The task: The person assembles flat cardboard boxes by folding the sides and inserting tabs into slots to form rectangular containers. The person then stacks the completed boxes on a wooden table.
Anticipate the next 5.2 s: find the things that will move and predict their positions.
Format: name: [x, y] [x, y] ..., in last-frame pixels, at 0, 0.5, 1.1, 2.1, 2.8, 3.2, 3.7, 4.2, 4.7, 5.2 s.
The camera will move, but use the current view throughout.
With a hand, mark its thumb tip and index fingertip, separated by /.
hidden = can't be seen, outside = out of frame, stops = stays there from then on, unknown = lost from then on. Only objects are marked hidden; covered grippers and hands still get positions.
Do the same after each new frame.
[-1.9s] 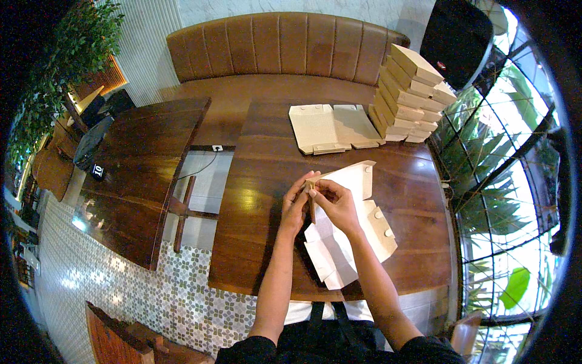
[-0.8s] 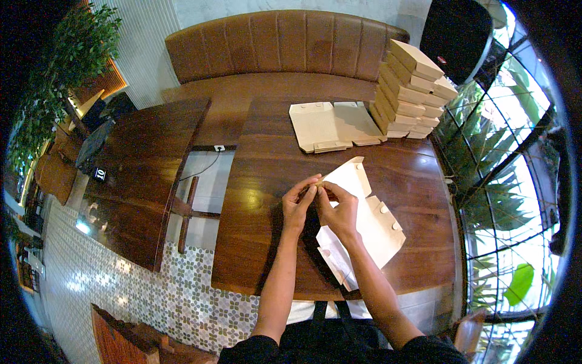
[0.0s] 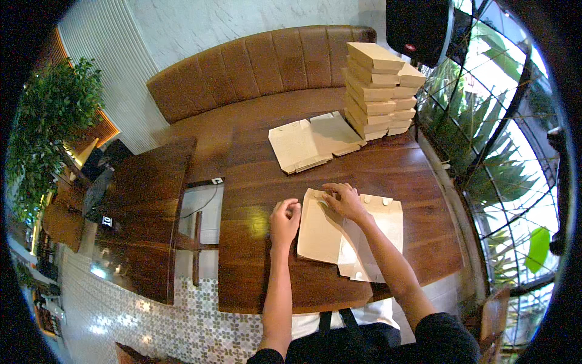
brown cardboard clamshell box: [349, 233] [339, 269] [342, 271] [342, 267] [335, 262] [334, 260] [335, 257] [332, 260] stops
left hand: [299, 206]/[296, 201] [323, 208]/[326, 205] [327, 213]/[331, 210] [330, 214]/[321, 214] [333, 212]/[331, 211] [333, 213]/[331, 212] [336, 214]/[331, 210] [333, 216]/[328, 212] stops
right hand: [327, 197]/[329, 188] [332, 208]/[334, 208] [334, 209]/[333, 211] [339, 207]/[334, 211] [341, 213]/[339, 209] stops

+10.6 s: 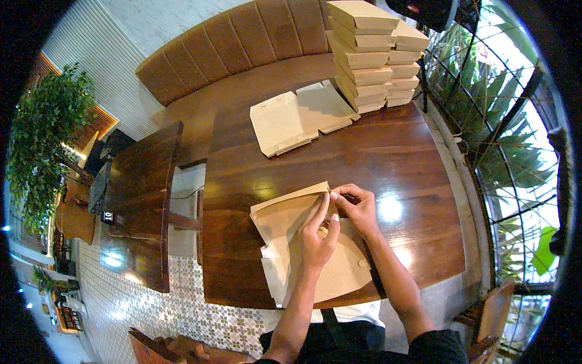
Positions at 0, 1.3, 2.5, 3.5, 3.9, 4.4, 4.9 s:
brown cardboard clamshell box: [312, 246] [308, 252] [302, 224] [296, 214] [303, 211] [305, 208] [299, 235]
left hand: [335, 215]/[326, 193] [266, 254]/[264, 255] [267, 262]/[266, 250] [273, 255]/[271, 249] [277, 255]/[276, 247] [277, 227]/[265, 217] [287, 288]/[289, 268]
right hand: [331, 196]/[331, 193] [328, 192]/[334, 190] [294, 287]/[285, 275] [288, 262]/[290, 256] [301, 274]/[297, 267] [298, 272]/[296, 264] [362, 234]/[372, 215]

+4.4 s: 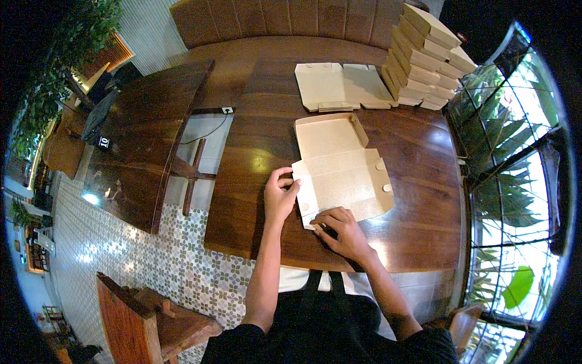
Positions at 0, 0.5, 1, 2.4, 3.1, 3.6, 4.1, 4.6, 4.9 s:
brown cardboard clamshell box: [338, 168] [327, 193] [327, 190] [346, 207] [328, 224] [345, 189] [346, 193] [344, 191] [343, 190]
left hand: [302, 181]/[290, 169] [307, 244]/[307, 225] [306, 269]/[315, 243] [299, 189]/[294, 186] [285, 182]/[288, 183] [288, 181]/[292, 182] [294, 184]/[296, 185] [288, 183]/[291, 189] [286, 182]/[289, 189]
right hand: [318, 230]/[317, 222] [382, 207]/[396, 191] [367, 183]/[381, 164] [281, 165]/[287, 156] [312, 176]/[313, 171] [299, 186]/[298, 181] [300, 188]/[299, 178] [300, 193]/[295, 182] [297, 194]/[292, 186]

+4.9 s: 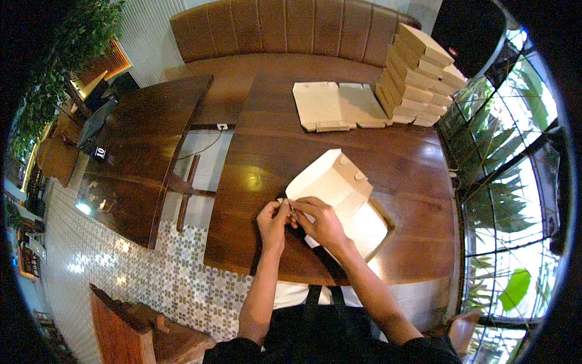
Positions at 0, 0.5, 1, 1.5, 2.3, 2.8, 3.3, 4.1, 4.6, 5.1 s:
brown cardboard clamshell box: [341, 207] [346, 206] [346, 207] [344, 207] [342, 200] [343, 190] [337, 191] [332, 189] [331, 189] [339, 200]
left hand: [285, 200]/[288, 207] [293, 200]/[292, 205] [293, 204]/[288, 202] [291, 204]/[288, 208] [304, 214]/[300, 222] [319, 224]/[314, 226] [314, 217]/[309, 215] [315, 218]/[310, 219] [315, 218]/[309, 222] [316, 224]/[310, 220]
right hand: [297, 211]/[292, 203] [300, 201]/[300, 199] [300, 200]/[303, 201] [303, 209]/[304, 205] [330, 225]/[331, 225] [321, 215]/[325, 210] [321, 216]/[320, 211] [320, 214]/[319, 209] [321, 219]/[319, 212] [323, 219]/[320, 217]

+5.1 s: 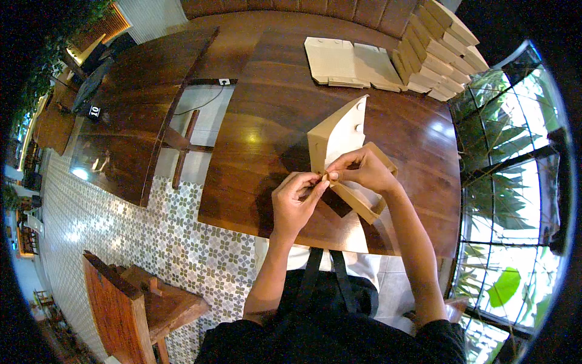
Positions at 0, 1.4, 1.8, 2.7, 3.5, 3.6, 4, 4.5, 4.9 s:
brown cardboard clamshell box: [350, 157] [328, 183] [350, 181] [332, 158] [345, 161] [346, 163] [345, 161] [353, 153] [351, 153]
left hand: [324, 181]/[317, 176] [287, 185]/[282, 184] [319, 217]/[310, 204] [291, 185]/[284, 175] [314, 204]/[304, 194] [310, 202]/[300, 189] [302, 200]/[292, 187] [312, 197]/[299, 186] [316, 193]/[300, 184]
right hand: [331, 177]/[327, 174] [363, 177]/[366, 174] [388, 182]/[395, 161] [337, 212]/[339, 189] [331, 229]/[329, 222] [331, 228]/[330, 221] [324, 220]/[322, 213] [330, 196]/[333, 190] [329, 200]/[329, 190]

